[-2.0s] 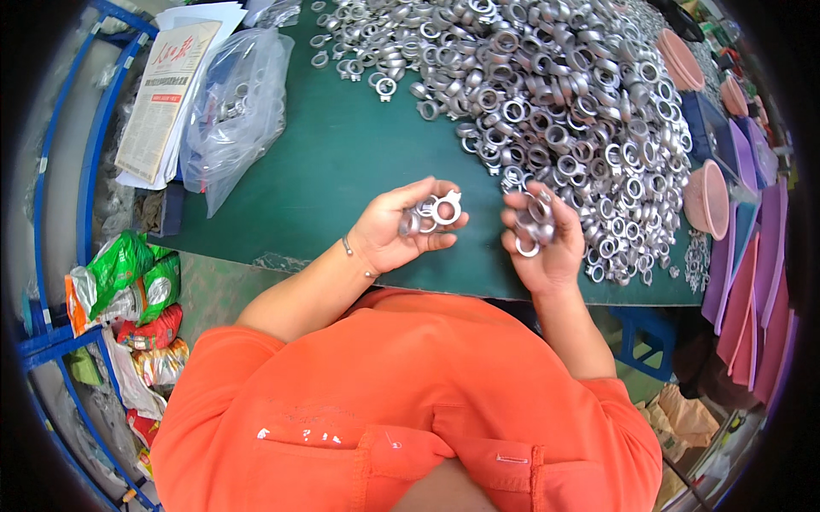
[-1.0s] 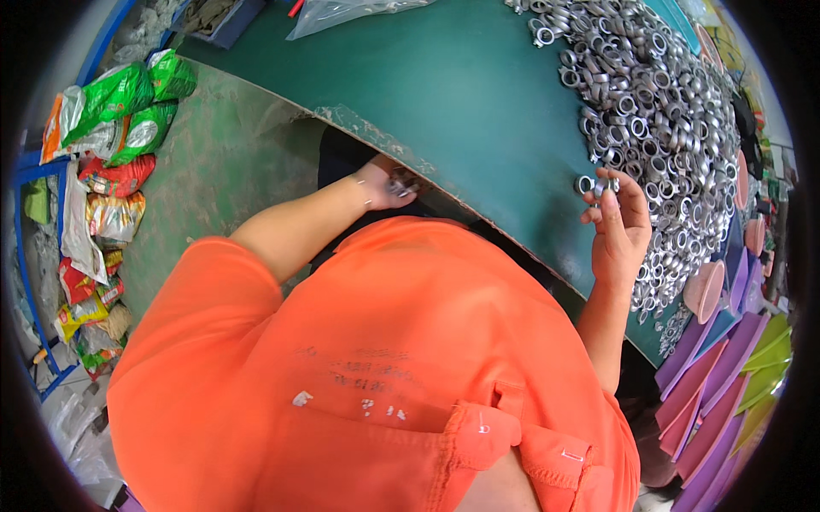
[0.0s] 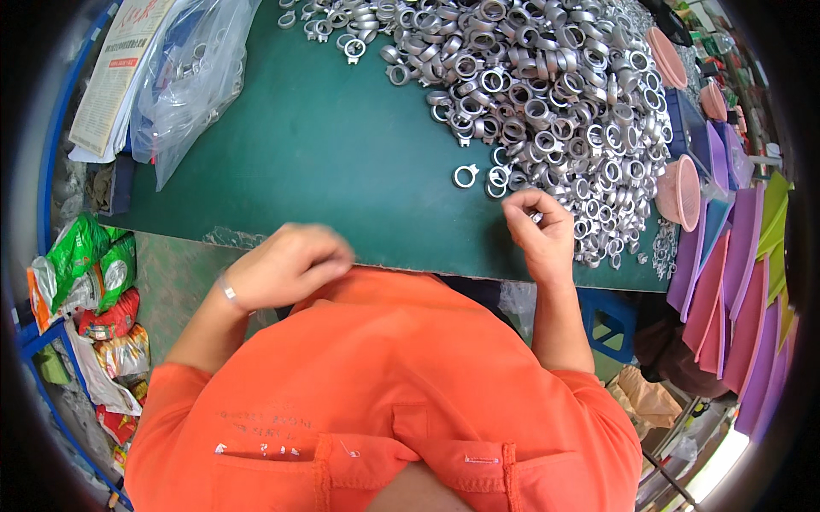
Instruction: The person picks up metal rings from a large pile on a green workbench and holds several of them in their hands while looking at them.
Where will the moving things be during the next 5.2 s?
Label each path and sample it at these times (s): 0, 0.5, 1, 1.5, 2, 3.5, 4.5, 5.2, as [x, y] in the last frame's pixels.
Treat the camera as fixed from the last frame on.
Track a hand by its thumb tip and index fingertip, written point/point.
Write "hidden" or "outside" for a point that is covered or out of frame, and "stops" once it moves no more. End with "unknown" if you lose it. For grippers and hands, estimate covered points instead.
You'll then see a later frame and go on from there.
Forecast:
bunch of silver metal rings: [534, 216] [492, 185] [482, 193] [521, 237] hidden hidden [500, 199] [463, 170]
bunch of silver metal rings: hidden hidden hidden hidden hidden [415, 177] [357, 172] [380, 174]
left hand: [346, 267]/[343, 258] [452, 193]/[455, 167] [179, 70]/[156, 53] [455, 126]/[468, 113] [440, 149]/[449, 140] [402, 190]/[417, 169] [344, 171]/[351, 157] [372, 181]/[379, 173]
right hand: [509, 217]/[505, 202] [485, 200]/[497, 195] [473, 212]/[479, 201] [527, 220]/[500, 213] [469, 199]/[484, 199] [461, 156]/[466, 145] [528, 167]/[502, 170] [446, 178]/[457, 168]

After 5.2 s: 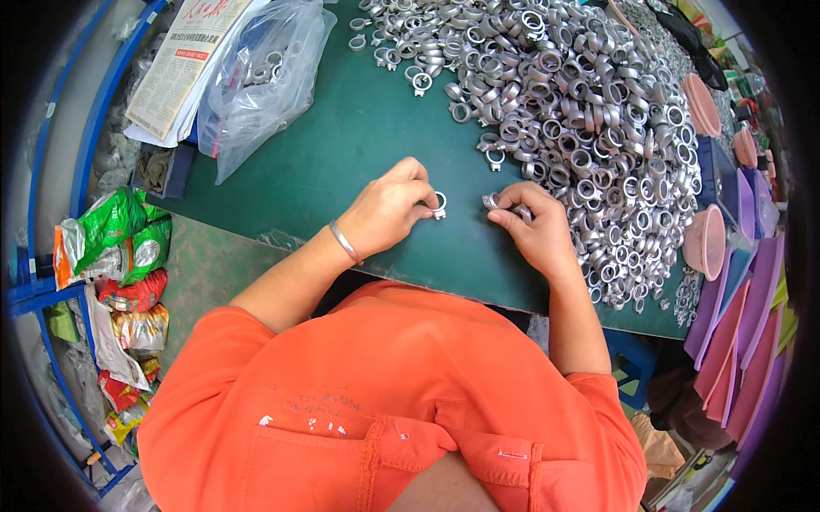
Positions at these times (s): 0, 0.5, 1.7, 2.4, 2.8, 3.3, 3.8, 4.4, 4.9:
bunch of silver metal rings: [510, 207] [540, 231] hidden hidden hidden hidden hidden hidden hidden
bunch of silver metal rings: [436, 202] [441, 212] [318, 290] hidden hidden hidden hidden hidden hidden
bunch of silver metal rings: hidden hidden hidden hidden [461, 223] [463, 237] [464, 247] [468, 237] [470, 229]
bunch of silver metal rings: hidden hidden hidden hidden [518, 230] [514, 238] [518, 251] hidden hidden
left hand: [427, 208]/[434, 202] [446, 198]/[469, 190] [314, 264]/[331, 262] [383, 257]/[386, 247] [434, 245]/[445, 243] [451, 246]/[454, 241] [446, 237]/[467, 229] [471, 227]/[476, 218] [463, 218]/[484, 205]
right hand: [494, 214]/[504, 205] [544, 210]/[542, 186] [480, 159]/[490, 131] [534, 231]/[529, 217] [513, 228]/[517, 213] [504, 254]/[514, 243] [519, 252]/[509, 236] [506, 237]/[505, 227] [504, 243]/[499, 232]

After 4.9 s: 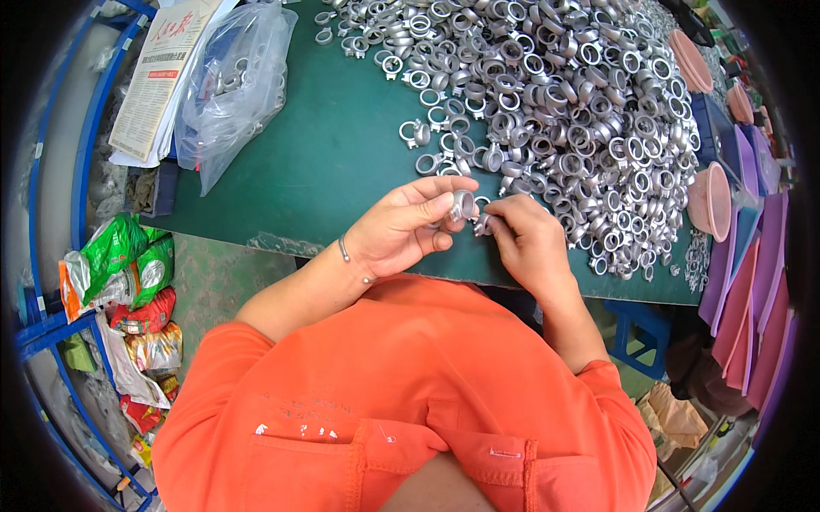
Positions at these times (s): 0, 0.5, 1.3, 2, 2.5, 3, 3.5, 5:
bunch of silver metal rings: [457, 209] [400, 212] [444, 176] [437, 175] [432, 175] [386, 187] [438, 198] [317, 264]
bunch of silver metal rings: hidden hidden [521, 208] [495, 191] [478, 181] [526, 231] hidden hidden
left hand: [447, 197]/[470, 182] [407, 171]/[427, 197] [422, 169]/[437, 174] [429, 176]/[424, 166] [420, 183]/[432, 176] [403, 174]/[415, 162] [440, 204]/[430, 194] [300, 233]/[315, 238]
right hand: [497, 220]/[491, 209] [543, 226]/[539, 222] [534, 198]/[513, 180] [475, 184]/[479, 179] [477, 194]/[486, 194] [534, 187]/[518, 208] [480, 192]/[478, 189] [510, 224]/[522, 221]

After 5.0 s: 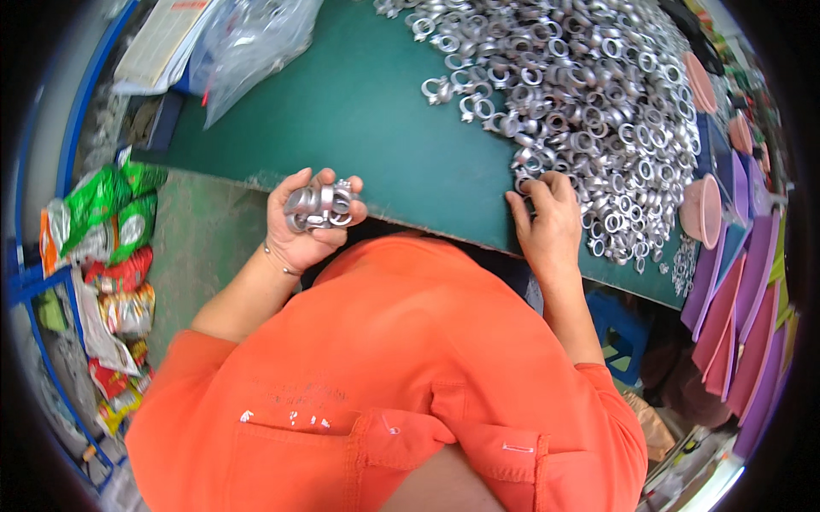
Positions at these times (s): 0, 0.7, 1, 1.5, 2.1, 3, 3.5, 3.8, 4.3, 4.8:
bunch of silver metal rings: hidden [517, 202] [568, 203] [554, 208] [536, 215] [553, 215] [562, 215] [542, 210] [529, 198] [556, 197]
bunch of silver metal rings: hidden hidden hidden [486, 185] [499, 191] [484, 165] [481, 177] [478, 165] [478, 168] [465, 140]
left hand: [305, 172]/[322, 177] [371, 170]/[384, 172] [346, 227]/[349, 223] [498, 199]/[511, 181] [492, 201]/[505, 177] [469, 171]/[470, 166] [488, 188]/[483, 159] [469, 187]/[481, 182] [480, 184]/[489, 159] [488, 154]/[492, 154]
right hand: [516, 193]/[529, 191] [511, 216]/[535, 188] [570, 209]/[567, 182] [523, 222]/[536, 207] [548, 222]/[535, 196] [520, 227]/[539, 209] [565, 214]/[564, 190] [545, 207]/[549, 200] [514, 207]/[522, 201] [528, 188]/[531, 189]

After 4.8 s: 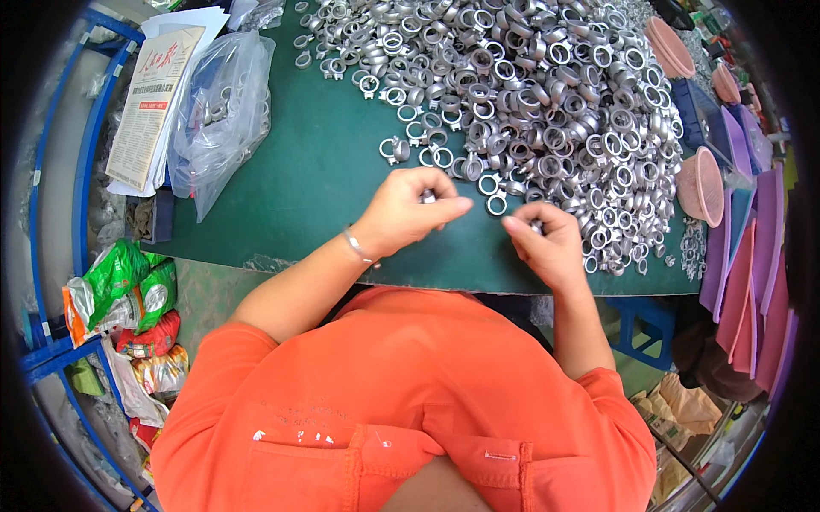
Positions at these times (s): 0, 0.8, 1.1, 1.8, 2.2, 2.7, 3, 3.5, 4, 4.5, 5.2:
bunch of silver metal rings: [536, 227] [547, 246] [522, 202] [508, 223] [524, 235] [481, 222] [496, 228] hidden hidden hidden hidden
bunch of silver metal rings: [428, 197] [450, 211] [449, 210] [431, 211] [432, 211] [413, 218] [414, 232] [406, 264] [337, 285] hidden hidden
bunch of silver metal rings: hidden hidden hidden hidden hidden hidden hidden hidden hidden [499, 215] [483, 223]
left hand: [453, 206]/[458, 204] [438, 212]/[453, 186] [436, 206]/[457, 190] [433, 209]/[443, 199] [433, 209]/[443, 196] [445, 212]/[452, 206] [420, 192]/[443, 201] [410, 226]/[431, 239] [329, 261]/[343, 260] [382, 256]/[388, 248] [414, 236]/[417, 214]
right hand: [505, 224]/[508, 224] [561, 217]/[537, 197] [508, 206]/[516, 192] [488, 234]/[500, 226] [539, 201]/[521, 192] [447, 239]/[458, 211] [502, 230]/[483, 193] [418, 188]/[412, 160] [418, 218]/[411, 198] [512, 218]/[510, 207] [504, 203]/[479, 208]

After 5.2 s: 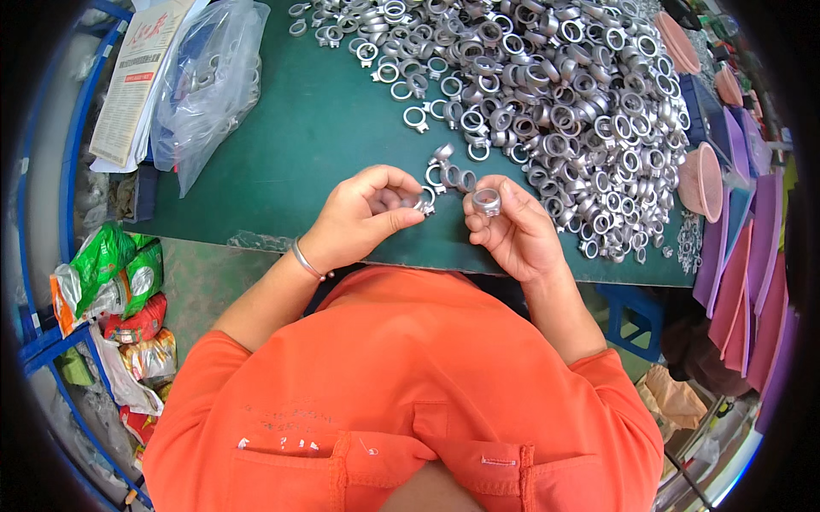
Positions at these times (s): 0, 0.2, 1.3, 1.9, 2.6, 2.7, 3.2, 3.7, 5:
bunch of silver metal rings: [420, 200] [423, 206] [416, 160] [395, 156] [432, 170] [427, 165] [419, 179] [376, 194] [375, 202]
bunch of silver metal rings: [486, 201] [491, 204] [501, 200] [451, 180] [498, 196] [494, 194] [494, 194] [457, 168] [469, 202]
left hand: [411, 211]/[415, 189] [404, 185]/[426, 187] [416, 154]/[426, 149] [427, 165]/[422, 158] [451, 181]/[445, 171] [438, 164]/[450, 163] [420, 166]/[441, 161] [376, 188]/[399, 171] [382, 203]/[392, 179]
right hand: [509, 181]/[482, 185] [510, 178]/[480, 188] [521, 163]/[483, 177] [453, 196]/[457, 164] [473, 209]/[484, 178] [473, 206]/[484, 175] [468, 209]/[480, 176] [455, 120]/[437, 158] [473, 164]/[446, 169]

